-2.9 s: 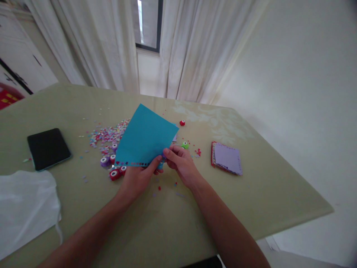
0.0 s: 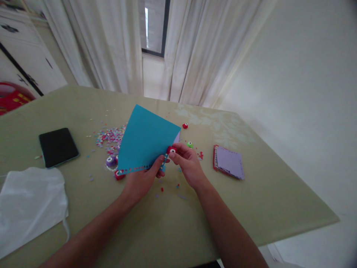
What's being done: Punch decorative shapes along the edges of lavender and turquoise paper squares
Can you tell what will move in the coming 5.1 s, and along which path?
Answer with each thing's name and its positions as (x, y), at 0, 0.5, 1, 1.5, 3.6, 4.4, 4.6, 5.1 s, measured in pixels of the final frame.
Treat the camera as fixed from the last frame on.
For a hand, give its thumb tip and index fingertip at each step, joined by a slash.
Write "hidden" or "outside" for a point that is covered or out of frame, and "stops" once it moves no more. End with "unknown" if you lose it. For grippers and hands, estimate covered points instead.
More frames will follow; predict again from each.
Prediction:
red craft punch: (119, 175) (119, 175) (119, 175) (119, 175) (166, 148) (171, 152) stops
left hand: (165, 157)/(163, 165) (168, 160)/(166, 163) (169, 161)/(167, 164) (170, 161)/(167, 163) (156, 152)/(164, 163) (160, 154)/(160, 167) stops
right hand: (169, 154)/(170, 147) (169, 151)/(172, 156) (170, 149)/(171, 157) (168, 150)/(171, 160) (163, 151)/(163, 147) (167, 152)/(169, 151) stops

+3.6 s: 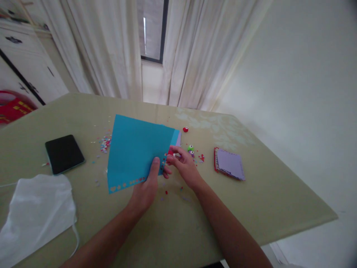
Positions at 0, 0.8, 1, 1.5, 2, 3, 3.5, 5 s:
red craft punch: (170, 152) (175, 155) (175, 155) (176, 155) (176, 157) stops
left hand: (160, 156)/(167, 166) (164, 158)/(164, 170) (164, 158)/(164, 170) (165, 158)/(166, 168) (162, 155)/(163, 164) (162, 156)/(162, 162) (163, 157)/(163, 164) (167, 161)/(166, 162)
right hand: (167, 155)/(166, 150) (171, 156)/(172, 155) (170, 156)/(172, 154) (171, 157)/(173, 153) (171, 161)/(173, 154) (169, 161)/(173, 156) (169, 161)/(174, 155) (171, 153)/(174, 161)

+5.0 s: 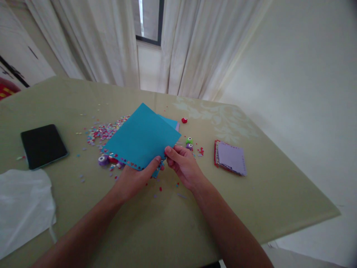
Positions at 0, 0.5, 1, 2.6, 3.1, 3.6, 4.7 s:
red craft punch: (169, 153) (168, 153) (175, 153) hidden (191, 162) stops
purple craft punch: hidden hidden hidden hidden (138, 149) hidden (175, 152)
left hand: (161, 156)/(160, 156) (161, 156)/(162, 158) (157, 153)/(157, 158) (147, 147)/(147, 154) (189, 210)/(207, 214) (168, 159)/(168, 153) (159, 152)/(156, 151)
right hand: (165, 147)/(169, 156) (164, 146)/(169, 157) (172, 140)/(174, 144) (171, 154)/(167, 147) (142, 157)/(135, 145) (165, 153)/(166, 150) (172, 151)/(172, 148)

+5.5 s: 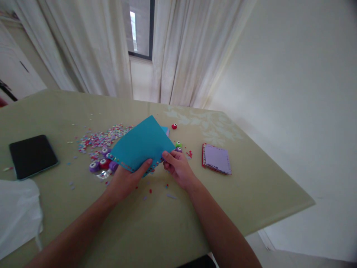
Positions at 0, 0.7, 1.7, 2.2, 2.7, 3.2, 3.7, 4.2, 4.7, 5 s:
purple craft punch: (166, 156) (165, 156) hidden hidden (171, 161) stops
purple craft punch: (113, 167) (113, 167) (113, 167) (113, 167) (142, 158) (169, 150) (167, 154) (165, 150) stops
left hand: (152, 159)/(151, 153) (152, 159)/(151, 149) (153, 159)/(153, 159) (164, 180)/(162, 192) (154, 163)/(154, 177) (152, 157)/(149, 166) stops
right hand: (163, 152)/(165, 160) (162, 152)/(164, 162) (160, 161)/(161, 163) unknown

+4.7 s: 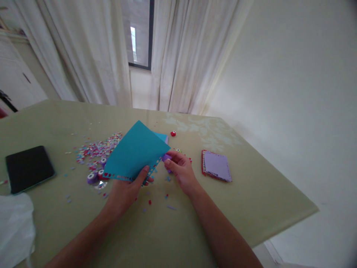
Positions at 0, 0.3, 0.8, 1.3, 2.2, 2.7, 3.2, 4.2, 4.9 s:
purple craft punch: (166, 158) (166, 159) (167, 159) (169, 161) (175, 160) hidden hidden hidden hidden
green craft punch: (113, 171) (113, 171) (113, 171) (113, 171) (113, 171) (113, 171) (131, 167) (167, 160) (167, 160)
left hand: (150, 167)/(148, 175) (149, 167)/(148, 176) (152, 169)/(150, 172) (153, 170)/(153, 175) (153, 168)/(149, 177) (165, 215)/(172, 202) (151, 172)/(146, 193) (148, 167)/(142, 185) (150, 167)/(145, 179)
right hand: (164, 161)/(165, 154) (163, 163)/(164, 156) (166, 158)/(167, 159) (166, 158)/(168, 164) (169, 157)/(168, 157) (120, 181)/(113, 172) (152, 176)/(154, 179) (166, 156)/(167, 157) (166, 156)/(168, 161)

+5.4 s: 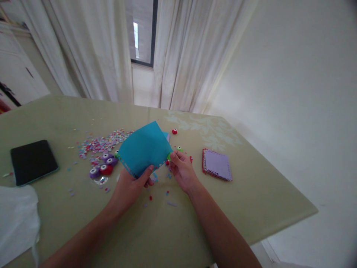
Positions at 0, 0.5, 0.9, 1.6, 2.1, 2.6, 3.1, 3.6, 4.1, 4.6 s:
purple craft punch: (112, 161) (112, 161) (112, 161) (112, 161) (112, 161) (112, 161) (141, 156) (170, 151) (166, 152) (168, 153)
right hand: (170, 152)/(170, 158) (168, 153)/(170, 160) (169, 151)/(170, 160) (166, 153)/(169, 161) (177, 147)/(175, 149) (135, 167)/(131, 160) (135, 178)/(141, 169) (170, 148)/(169, 148) (169, 151)/(166, 146) (165, 154)/(166, 148)

